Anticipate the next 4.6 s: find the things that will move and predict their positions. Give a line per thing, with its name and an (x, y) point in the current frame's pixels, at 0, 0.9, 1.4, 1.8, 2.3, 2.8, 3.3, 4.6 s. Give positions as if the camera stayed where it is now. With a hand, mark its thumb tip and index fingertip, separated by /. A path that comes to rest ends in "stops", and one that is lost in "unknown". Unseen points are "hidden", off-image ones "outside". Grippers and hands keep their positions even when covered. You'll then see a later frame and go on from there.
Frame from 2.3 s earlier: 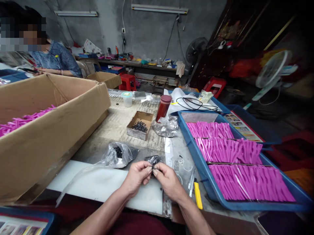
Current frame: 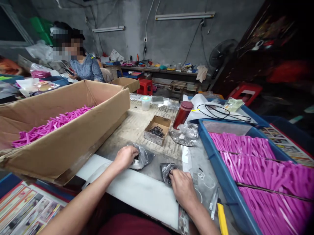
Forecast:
small black plastic part: hidden (151, 160) (158, 166) (166, 172) (171, 174) (171, 176) (173, 178) (173, 179)
left hand: (137, 153)/(138, 157) (152, 160)/(150, 161) (160, 168)/(159, 167) (166, 174)/(167, 173) (169, 177)/(171, 172) (170, 176)/(169, 179) (172, 178)/(170, 180) (171, 179)/(172, 183)
right hand: (172, 174)/(171, 179) (175, 177)/(169, 172) (176, 176)/(170, 173) (177, 177)/(170, 172) (178, 178)/(169, 172) (174, 177)/(174, 179) (175, 177)/(173, 179) (177, 177)/(173, 180)

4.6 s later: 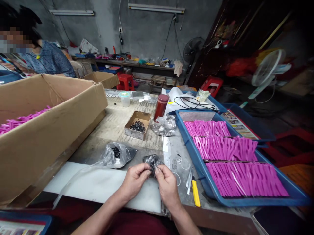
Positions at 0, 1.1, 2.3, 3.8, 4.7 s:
small black plastic part: (153, 171) (153, 172) (153, 174) (151, 171) (133, 124)
left hand: (151, 171)/(152, 175) (150, 172)/(152, 175) (152, 174)/(152, 178) (150, 173)/(152, 177) (131, 127)/(135, 125)

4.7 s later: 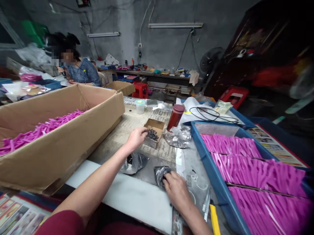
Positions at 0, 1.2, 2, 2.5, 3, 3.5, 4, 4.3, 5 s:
small black plastic part: hidden hidden (155, 176) (164, 178) (166, 179) (167, 180) (167, 178) (167, 180) (165, 181)
left hand: (146, 134)/(149, 132) (130, 161)/(133, 163) (152, 177)/(157, 179) (160, 179)/(164, 179) (163, 180)/(166, 183) stops
right hand: (166, 179)/(163, 180) (164, 178)/(163, 180) (167, 176)/(165, 179) (170, 179)/(167, 182) (169, 178)/(167, 179) (171, 177)/(170, 179) (170, 180)/(166, 176) (170, 183)/(167, 177) (168, 184)/(168, 179)

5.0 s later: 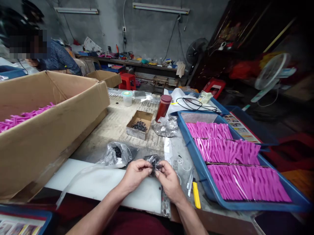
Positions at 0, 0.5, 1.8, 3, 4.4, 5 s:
right hand: (156, 172)/(156, 167) (156, 172)/(155, 167) (156, 170)/(156, 167) (155, 173)/(157, 169) (154, 172)/(157, 167) (155, 171)/(155, 176)

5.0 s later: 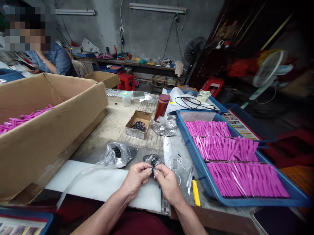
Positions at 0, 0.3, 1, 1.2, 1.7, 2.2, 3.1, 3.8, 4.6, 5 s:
small black plastic part: (153, 170) (153, 169) (137, 124) (137, 119) hidden hidden hidden hidden hidden hidden
small black plastic part: hidden hidden hidden hidden hidden hidden (124, 152) (122, 152) (141, 161) (150, 169)
left hand: (154, 169)/(152, 170) (154, 168)/(152, 169) (138, 126)/(138, 128) (137, 122)/(138, 120) (118, 153)/(120, 157) (118, 155)/(120, 158) (124, 154)/(125, 152) (122, 154)/(124, 153) (142, 165)/(142, 161) (151, 169)/(150, 170)
right hand: (154, 170)/(154, 175) (154, 168)/(155, 174) (155, 167)/(151, 168) (153, 167)/(151, 168) (154, 166)/(152, 169) (154, 165)/(153, 169) (156, 164)/(155, 166) (156, 164)/(155, 167) (157, 163)/(155, 168) (155, 165)/(154, 171)

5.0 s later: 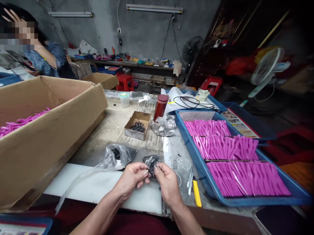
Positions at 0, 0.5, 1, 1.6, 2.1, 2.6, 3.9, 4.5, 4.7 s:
small black plastic part: (150, 170) (151, 172) (151, 171) (152, 172) (151, 171) (151, 172) (151, 170) (139, 147) (135, 127)
left hand: (151, 171)/(150, 171) (152, 172)/(150, 172) (151, 172)/(151, 171) (152, 174)/(151, 172) (152, 174)/(150, 172) (151, 173)/(151, 172) (153, 172)/(150, 171) (141, 149)/(139, 148) (138, 128)/(137, 127)

